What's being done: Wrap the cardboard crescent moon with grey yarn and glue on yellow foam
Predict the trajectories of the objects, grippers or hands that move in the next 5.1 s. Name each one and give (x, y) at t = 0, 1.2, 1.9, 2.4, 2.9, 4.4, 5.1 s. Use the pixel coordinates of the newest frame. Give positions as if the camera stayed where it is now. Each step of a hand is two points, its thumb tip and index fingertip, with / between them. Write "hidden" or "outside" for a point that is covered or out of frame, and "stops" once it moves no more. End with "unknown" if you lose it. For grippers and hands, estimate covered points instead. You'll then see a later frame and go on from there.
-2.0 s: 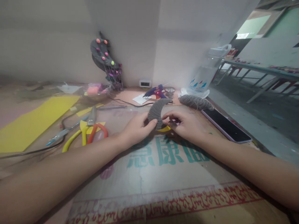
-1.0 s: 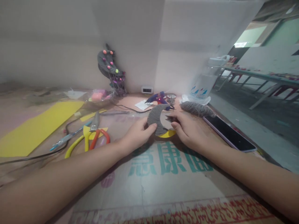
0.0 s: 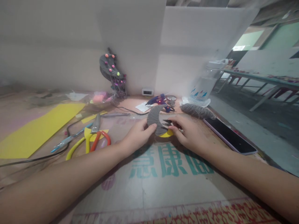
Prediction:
yarn-wrapped yellow crescent moon: (155, 120) (159, 121) (149, 114) (144, 113) stops
blue hot glue gun: (159, 101) (157, 100) (194, 110) (182, 127) (181, 127) (180, 126) hidden
small thread snips: (168, 124) hidden (158, 127) stops
left hand: (156, 124)/(159, 124) (161, 126)/(162, 126) (152, 117)/(150, 122) (149, 116)/(147, 121) stops
right hand: (170, 125)/(165, 121) (158, 103)/(161, 104) (183, 115)/(181, 113) (175, 131)/(177, 134) (174, 130)/(177, 134) (174, 128)/(180, 134) unknown

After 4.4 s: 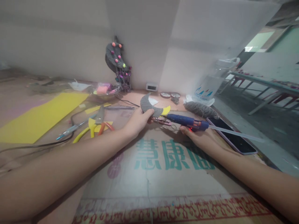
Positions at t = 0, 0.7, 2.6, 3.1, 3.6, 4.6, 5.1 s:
blue hot glue gun: (188, 123) hidden (190, 118) (190, 118) (189, 119) (164, 97) (167, 97)

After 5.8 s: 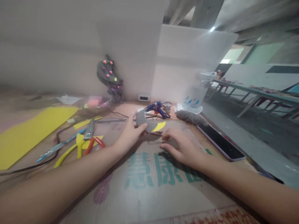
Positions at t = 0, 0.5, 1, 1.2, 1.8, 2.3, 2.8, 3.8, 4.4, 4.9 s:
yarn-wrapped yellow crescent moon: (146, 122) (151, 123) (150, 124) (151, 123) (155, 129) (155, 133) (154, 131) (150, 125) (151, 127) (155, 132)
left hand: (149, 124)/(142, 114) (150, 134)/(151, 124) (157, 136)/(150, 129) (157, 135)/(149, 129) (154, 130)/(151, 130) (152, 130)/(153, 127) (151, 128)/(152, 126) (152, 125)/(150, 112) (153, 127)/(149, 110) (155, 130)/(156, 119)
right hand: (162, 146)/(160, 134) (158, 148)/(154, 150) (176, 123)/(172, 125) (174, 127)/(171, 126) (171, 131)/(169, 132) (170, 132)/(172, 136) (171, 127)/(168, 126) (167, 133)/(170, 140) (167, 132)/(162, 129) (165, 134)/(166, 137)

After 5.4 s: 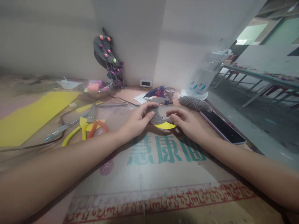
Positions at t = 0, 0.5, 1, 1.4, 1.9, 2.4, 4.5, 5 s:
yarn-wrapped yellow crescent moon: (156, 115) (156, 112) (157, 112) (159, 112) (162, 112) (162, 113) (159, 115) (157, 116)
small thread snips: hidden hidden hidden hidden hidden hidden (193, 95) (171, 124)
left hand: (156, 113)/(158, 107) (156, 112)/(156, 109) (157, 115)/(156, 110) (161, 122)/(161, 116) (163, 126)/(163, 112) (160, 118)/(161, 109) (154, 113)/(156, 112) (152, 114)/(155, 113)
right hand: (170, 115)/(168, 116) (168, 115)/(172, 123) (170, 116)/(173, 123) (165, 123)/(164, 122) (167, 120)/(169, 126) (166, 121)/(165, 127) (196, 101)/(183, 96) (173, 127)/(166, 117)

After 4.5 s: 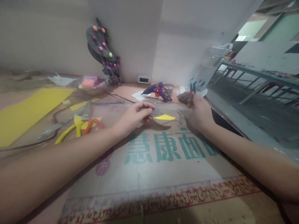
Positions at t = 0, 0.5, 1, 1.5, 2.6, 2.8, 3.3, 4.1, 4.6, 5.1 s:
yarn-wrapped yellow crescent moon: (157, 113) (155, 113) (156, 115) (157, 117) (155, 106) (155, 107) stops
small thread snips: (193, 91) (170, 122) (164, 121) (164, 122) (180, 115) (178, 117) (179, 116) (180, 115) (181, 117) (180, 118)
left hand: (152, 111)/(154, 109) (150, 111)/(154, 110) (153, 113)/(155, 112) (154, 114)/(156, 113) (152, 110)/(156, 109) (153, 110)/(156, 109) (157, 116)/(157, 108) (156, 116)/(160, 106) (157, 120)/(160, 107) (156, 115)/(161, 109)
right hand: (195, 97)/(182, 93) (172, 124)/(165, 114) (169, 123)/(161, 116) (170, 124)/(160, 119) (170, 114)/(172, 118) (166, 116)/(170, 124) (166, 116)/(171, 124) (168, 115)/(175, 123) (168, 115)/(173, 124) (167, 116)/(171, 125)

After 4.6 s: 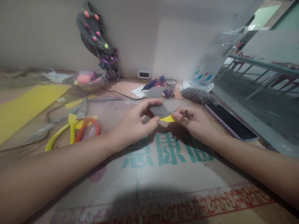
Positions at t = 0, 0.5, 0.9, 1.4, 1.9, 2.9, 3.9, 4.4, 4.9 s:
small thread snips: (186, 114) (185, 115) (186, 120) (179, 120) (170, 122) stops
left hand: (158, 119)/(162, 103) (157, 112)/(163, 105) (159, 108)/(157, 103) (159, 110)/(151, 123) (158, 111)/(150, 122) (158, 111)/(149, 125) (159, 111)/(149, 125) (160, 111)/(152, 125) (160, 111)/(152, 125)
right hand: (171, 113)/(177, 123) (170, 114)/(175, 123) (173, 115)/(178, 124) (184, 121)/(177, 105) (175, 124)/(170, 122) (172, 123)/(169, 120) stops

